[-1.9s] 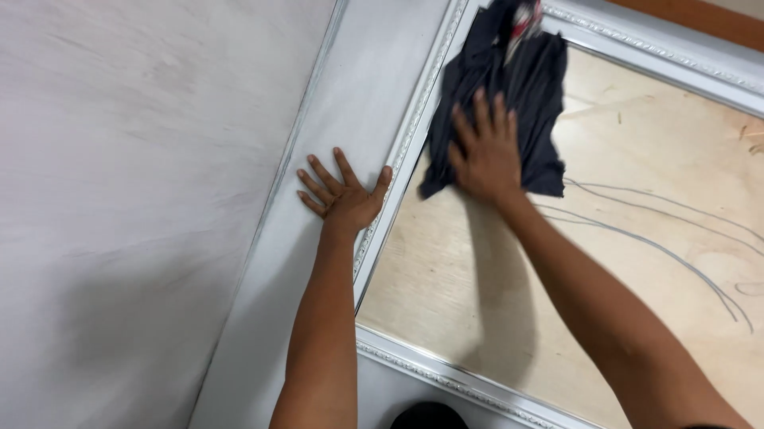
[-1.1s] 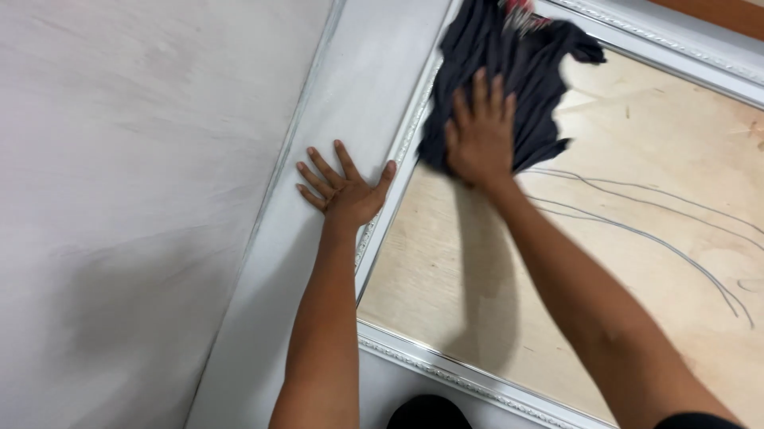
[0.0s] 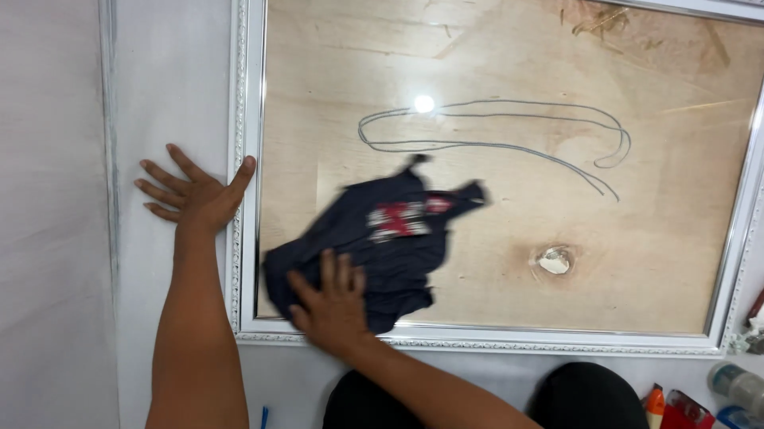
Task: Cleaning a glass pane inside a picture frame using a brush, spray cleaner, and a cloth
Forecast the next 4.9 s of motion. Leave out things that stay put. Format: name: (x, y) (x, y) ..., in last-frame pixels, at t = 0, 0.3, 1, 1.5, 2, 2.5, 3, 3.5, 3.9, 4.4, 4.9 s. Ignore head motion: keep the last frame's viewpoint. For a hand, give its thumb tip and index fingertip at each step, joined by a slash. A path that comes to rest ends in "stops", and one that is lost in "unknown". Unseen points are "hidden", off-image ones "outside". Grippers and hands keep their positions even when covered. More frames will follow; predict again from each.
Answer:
dark navy cloth with red and white print: (364, 250) (321, 245) (582, 200) (338, 160) (678, 150) (307, 121) (715, 101) (444, 74) (342, 42) (648, 71) outside
left hand: (251, 158)/(166, 150) (249, 156)/(164, 147) (248, 158)/(164, 152) (256, 159)/(172, 150) (252, 162)/(165, 149) (231, 163)/(158, 152) (201, 153)/(146, 154) (242, 80)/(141, 98) (258, 88)/(159, 97) (260, 99)/(163, 106) (266, 82)/(168, 100)
right hand: (294, 308)/(294, 271) (306, 278)/(309, 241) (506, 175)/(542, 166) (326, 191)/(338, 142) (648, 132)/(695, 139) (277, 162)/(276, 110) (697, 96)/(746, 95) (366, 92)/(397, 57) (339, 96)/(342, 43) (585, 21)/(629, 9) outside

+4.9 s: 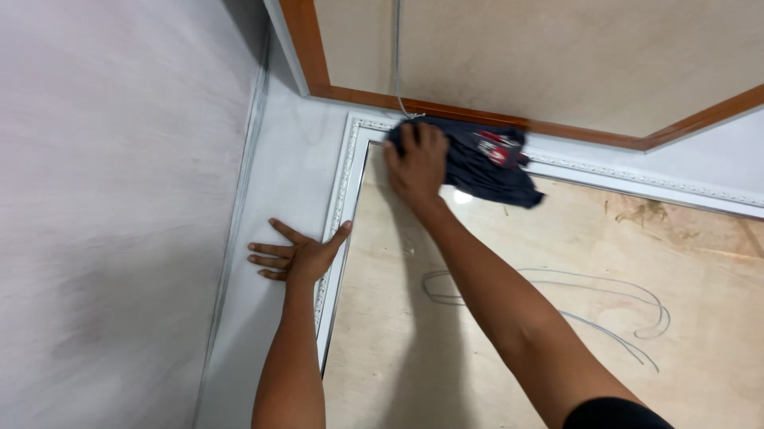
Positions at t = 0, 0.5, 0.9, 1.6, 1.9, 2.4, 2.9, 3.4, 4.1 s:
dark navy cloth with red and white print: (472, 157) (523, 191) (741, 236) outside outside outside (434, 410) (574, 411) (422, 266)
left hand: (348, 218)/(267, 221) (319, 226)/(245, 223) (303, 226)/(240, 219) (292, 237)/(296, 227) (269, 286)/(243, 274) (275, 357)/(231, 338) (265, 340)/(204, 322) (272, 345)/(211, 326) (266, 349)/(204, 329)
right hand: (385, 145)/(401, 128) (552, 195)/(565, 180) outside outside outside outside outside/(355, 392) (511, 367)/(532, 358) (368, 262)/(375, 238)

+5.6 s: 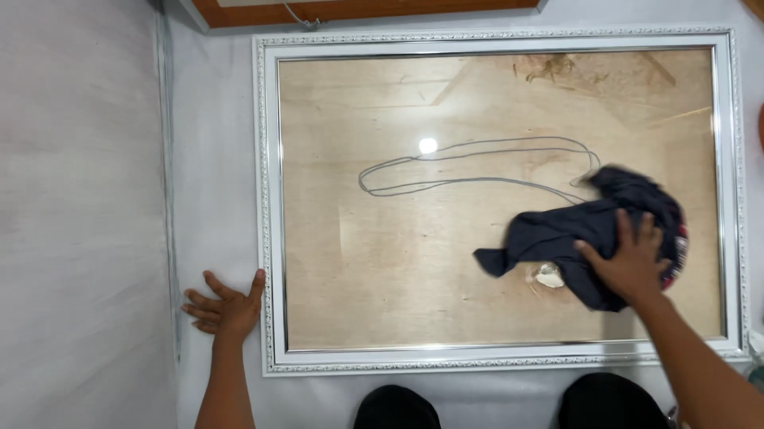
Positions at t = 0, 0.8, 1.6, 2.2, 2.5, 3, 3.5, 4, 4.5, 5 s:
dark navy cloth with red and white print: (597, 238) (350, 158) (307, 117) (654, 125) (412, 128) (553, 175) (513, 189) (456, 220) (575, 250) (433, 301)
left hand: (262, 265)/(204, 274) (252, 173)/(189, 233) (260, 176)/(191, 237) (256, 162)/(188, 227) (255, 163)/(187, 228) (247, 172)/(186, 228) (253, 170)/(187, 226) (256, 170)/(190, 228) (266, 174)/(206, 224) (301, 268)/(236, 269)
right hand: (581, 244)/(619, 213) (356, 183)/(351, 157) (292, 161)/(287, 133) (615, 101)/(663, 96) (346, 178)/(353, 141) (528, 208)/(550, 171) (457, 203)/(485, 171) (447, 236)/(456, 223) (509, 257)/(540, 224) (427, 337)/(441, 308)

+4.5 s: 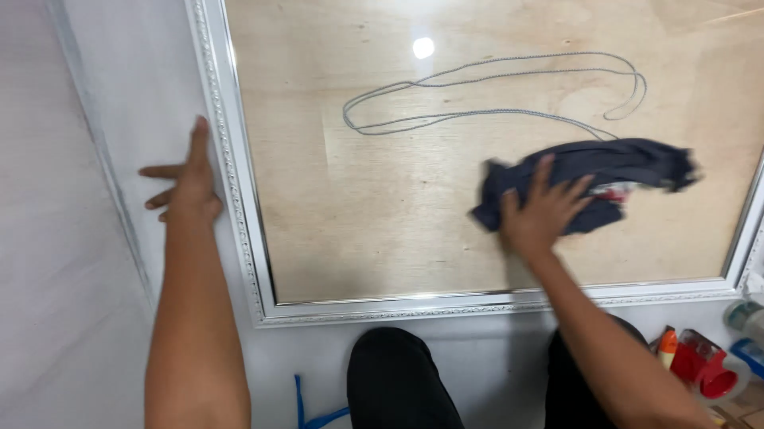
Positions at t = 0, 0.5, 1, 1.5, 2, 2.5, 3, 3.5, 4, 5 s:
dark navy cloth with red and white print: (581, 185) (422, 242) (588, 240) (336, 212) (665, 231) (298, 184) (662, 169) (392, 142) (564, 108) (470, 32)
left hand: (203, 108)/(142, 175) (271, 223)/(194, 226) (264, 217)/(178, 228) (253, 214)/(177, 227) (250, 212)/(180, 225) (223, 213)/(160, 233) (204, 217)/(153, 238) (191, 91)/(127, 174) (185, 97)/(102, 179) (184, 113)/(120, 184)
right hand: (506, 191)/(546, 155) (415, 280)/(430, 248) (496, 273)/(551, 242) (332, 272)/(319, 243) (641, 229)/(696, 217) (269, 246)/(256, 211) (641, 180)/(674, 156) (329, 174)/(342, 136) (552, 134)/(569, 90) (460, 56)/(473, 19)

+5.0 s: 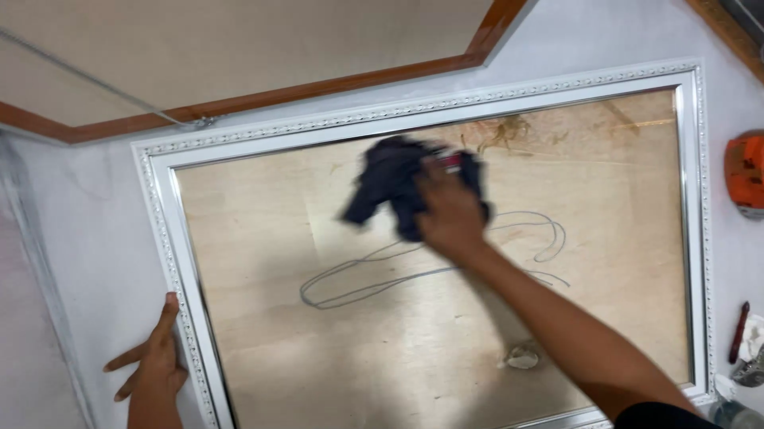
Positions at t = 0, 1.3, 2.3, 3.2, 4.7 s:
dark navy cloth with red and white print: (418, 185) (625, 75) (274, 168) (215, 159) (317, 146)
left hand: (169, 292)/(108, 374) (165, 286)/(108, 367) (175, 295)/(114, 381) (188, 300)/(127, 382) (164, 308)/(104, 393)
right hand: (414, 206)/(419, 173) (613, 110)/(635, 75) (289, 215)/(280, 190) (175, 211)/(145, 177) (312, 154)/(306, 125)

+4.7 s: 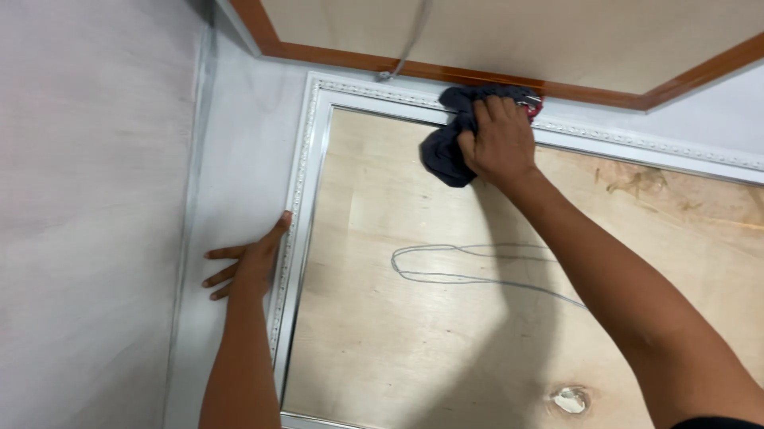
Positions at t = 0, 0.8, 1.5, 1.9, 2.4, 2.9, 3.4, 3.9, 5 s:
dark navy cloth with red and white print: (475, 129) outside (501, 355) (440, 340) (590, 386) (382, 312) (757, 397) (326, 240) (341, 157)
left hand: (292, 208)/(207, 256) (258, 195)/(250, 212) (315, 263)/(247, 252) (336, 375)/(261, 380) (341, 381)/(274, 408) (292, 389)/(268, 410) (282, 400)/(262, 425) (277, 211)/(215, 226) (273, 219)/(209, 236)
right hand: (467, 134)/(475, 106) outside (431, 371)/(439, 355) (455, 396)/(456, 360) (493, 372)/(520, 348) (381, 370)/(388, 342) (701, 378)/(740, 373) (294, 320)/(288, 293) (301, 218)/(309, 186)

